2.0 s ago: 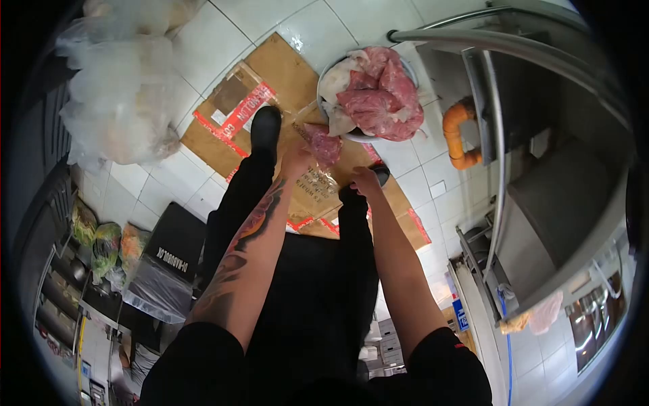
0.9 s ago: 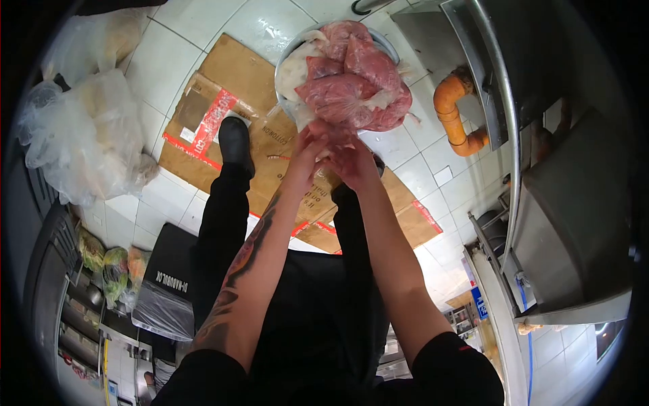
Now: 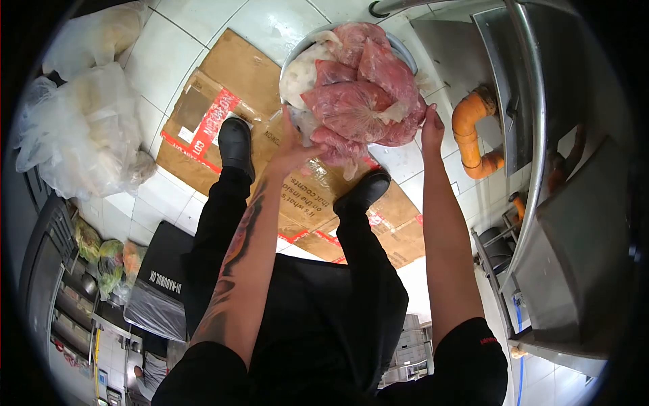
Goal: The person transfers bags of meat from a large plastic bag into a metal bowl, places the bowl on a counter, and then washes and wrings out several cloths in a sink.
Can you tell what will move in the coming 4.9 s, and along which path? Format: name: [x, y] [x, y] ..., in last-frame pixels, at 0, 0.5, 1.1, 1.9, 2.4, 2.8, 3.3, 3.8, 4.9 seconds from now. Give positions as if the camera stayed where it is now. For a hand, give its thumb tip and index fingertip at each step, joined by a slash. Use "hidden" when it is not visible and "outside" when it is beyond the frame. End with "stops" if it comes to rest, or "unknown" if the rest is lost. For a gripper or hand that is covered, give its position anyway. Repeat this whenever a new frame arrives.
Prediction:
small plastic bag of red meat: [338, 146] [330, 151] [291, 281] outside hidden hidden hidden hidden hidden
large metal bowl of bagged meat: [351, 89] [349, 92] [321, 192] outside [544, 358] [571, 310] [605, 273] hidden hidden
left hand: [325, 139]/[283, 104] [288, 61]/[293, 64] [251, 163]/[251, 155] unknown
right hand: [432, 101]/[419, 101] [417, 105]/[406, 103] [394, 225]/[388, 216] outside outside outside/[534, 403] outside/[554, 398] unknown

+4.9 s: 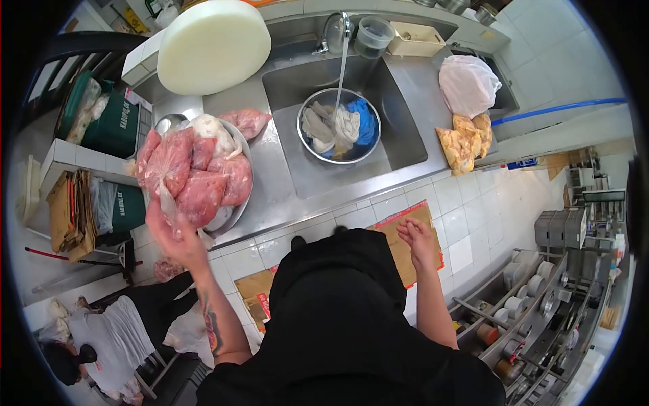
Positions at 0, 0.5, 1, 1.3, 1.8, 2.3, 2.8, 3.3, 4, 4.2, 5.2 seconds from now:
bright blue cloth: [363, 121] [363, 121] [358, 115] [352, 131] [365, 111] [342, 127] [365, 112] [352, 131] [356, 130] [357, 119] [369, 81]
off-white cloth: [346, 125] [346, 125] [335, 139] [317, 148] [325, 128] stops
left hand: [183, 211]/[159, 203] [357, 158]/[355, 149] [341, 157]/[339, 147] [335, 161]/[331, 157] [362, 119]/[358, 106] [347, 85]/[351, 98] [375, 103]/[375, 100] [311, 110]/[309, 111] [302, 97]/[303, 98] [315, 74]/[313, 75] [367, 55]/[366, 50]
right hand: [410, 219]/[406, 216] [356, 133]/[356, 131] [362, 103]/[367, 102] [349, 120]/[352, 124] [357, 116]/[354, 114] [348, 139]/[348, 126] [378, 113]/[365, 108] [360, 118]/[365, 120] [358, 130]/[360, 127] [366, 110]/[368, 108] [360, 64]/[360, 66]

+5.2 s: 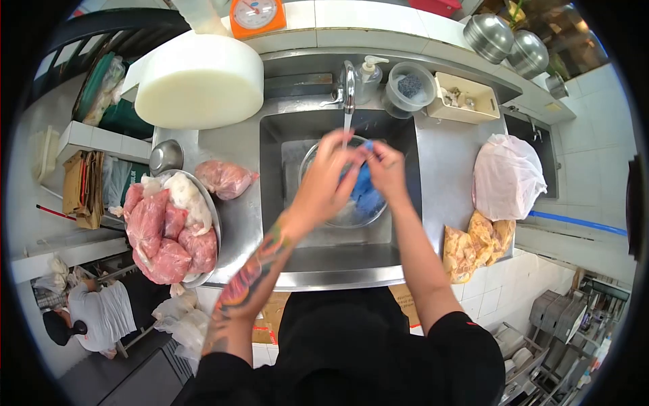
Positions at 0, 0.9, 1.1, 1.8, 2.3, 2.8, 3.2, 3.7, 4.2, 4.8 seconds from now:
bright blue cloth: [365, 181] [469, 122] [408, 136] [358, 172] [410, 133] [365, 179] [396, 161] [448, 180] [361, 199] [324, 178]
left hand: [357, 165]/[358, 158] [296, 239]/[302, 235] [291, 242]/[296, 238] [281, 251]/[286, 245] [276, 244]/[281, 239] [277, 248]/[282, 243] [369, 213]/[343, 158] [365, 185]/[362, 155] [383, 207]/[389, 163] [270, 184]/[290, 168]

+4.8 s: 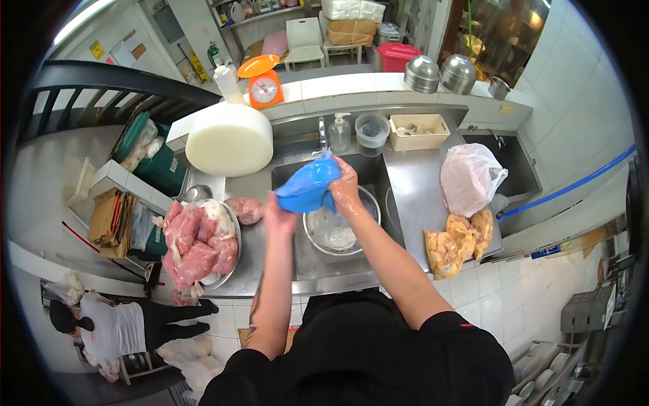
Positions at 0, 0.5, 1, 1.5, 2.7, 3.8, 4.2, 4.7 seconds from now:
bright blue cloth: [308, 185] [326, 202] [343, 197] [334, 188] [363, 221] [418, 190] stops
off-white cloth: [333, 230] [333, 230] [333, 230] [333, 230] [333, 230] [330, 227] [331, 228] [342, 216]
left hand: [275, 187]/[287, 181] [292, 196]/[314, 184] [343, 192]/[338, 184] [323, 165]/[339, 170] [357, 202]/[360, 209] [339, 240]/[339, 237] [345, 235]/[345, 231] [345, 232]/[344, 232]
right hand: [326, 180]/[328, 156] [344, 213]/[344, 190] [355, 176]/[341, 178] [335, 185]/[337, 171] [375, 223]/[371, 211] [348, 206]/[346, 204] [344, 203]/[342, 201] [357, 180]/[355, 183]

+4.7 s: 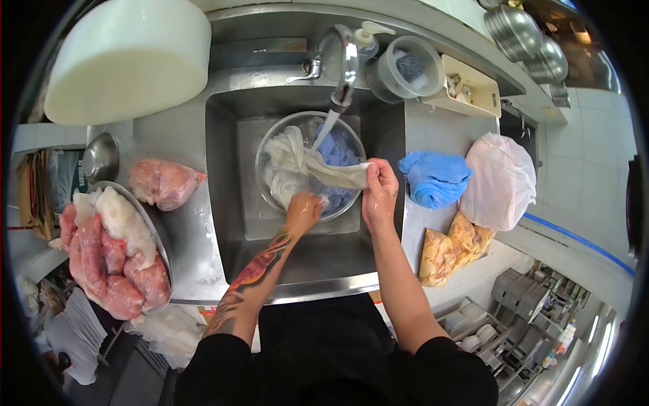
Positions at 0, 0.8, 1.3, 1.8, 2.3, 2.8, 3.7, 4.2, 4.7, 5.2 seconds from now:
off-white cloth: [314, 167] [398, 315] [377, 320] [435, 317] [363, 288] [369, 301] [371, 303] [344, 269] [384, 337] hidden
left hand: [320, 203]/[317, 202] [291, 199]/[315, 179] [292, 198]/[286, 194] [367, 199]/[354, 189] [316, 191]/[324, 195] [339, 205]/[341, 208] [327, 216]/[330, 215] [190, 218]/[210, 207] [328, 211]/[324, 209] [374, 298]/[386, 269]
right hand: [371, 162]/[365, 162] [401, 193]/[385, 195] [409, 203]/[396, 210] [457, 237]/[434, 242] [370, 200]/[371, 190] [352, 211]/[348, 206] [344, 242]/[344, 240] [400, 184]/[396, 186] [381, 240]/[393, 191] unknown

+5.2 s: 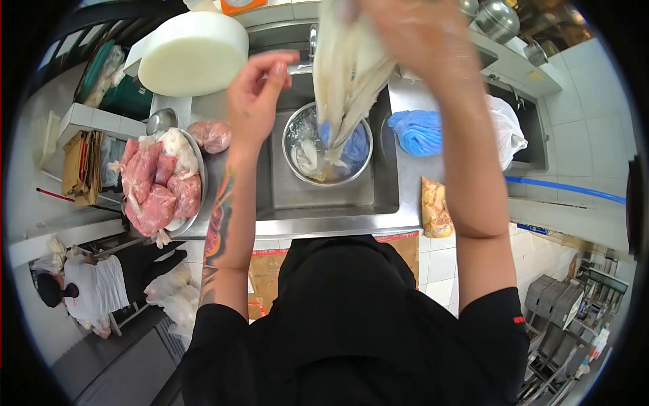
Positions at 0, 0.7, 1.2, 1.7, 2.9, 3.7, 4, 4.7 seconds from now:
off-white cloth: [347, 66] [325, 156] [307, 125] [318, 108] [322, 58] [319, 153] [305, 121] [308, 145]
left hand: [285, 65]/[293, 62] [304, 161]/[304, 160] [305, 120]/[311, 107] [324, 109]/[308, 66] [304, 142]/[307, 128] [286, 193]/[285, 182] [324, 162]/[303, 133] [301, 169]/[290, 150]
right hand: [346, 6]/outside [346, 141]/[345, 141] [336, 136]/[336, 128] [341, 151]/[346, 135] [365, 19]/outside [326, 149]/[324, 148] [323, 113]/[318, 110] [320, 136]/[317, 134]

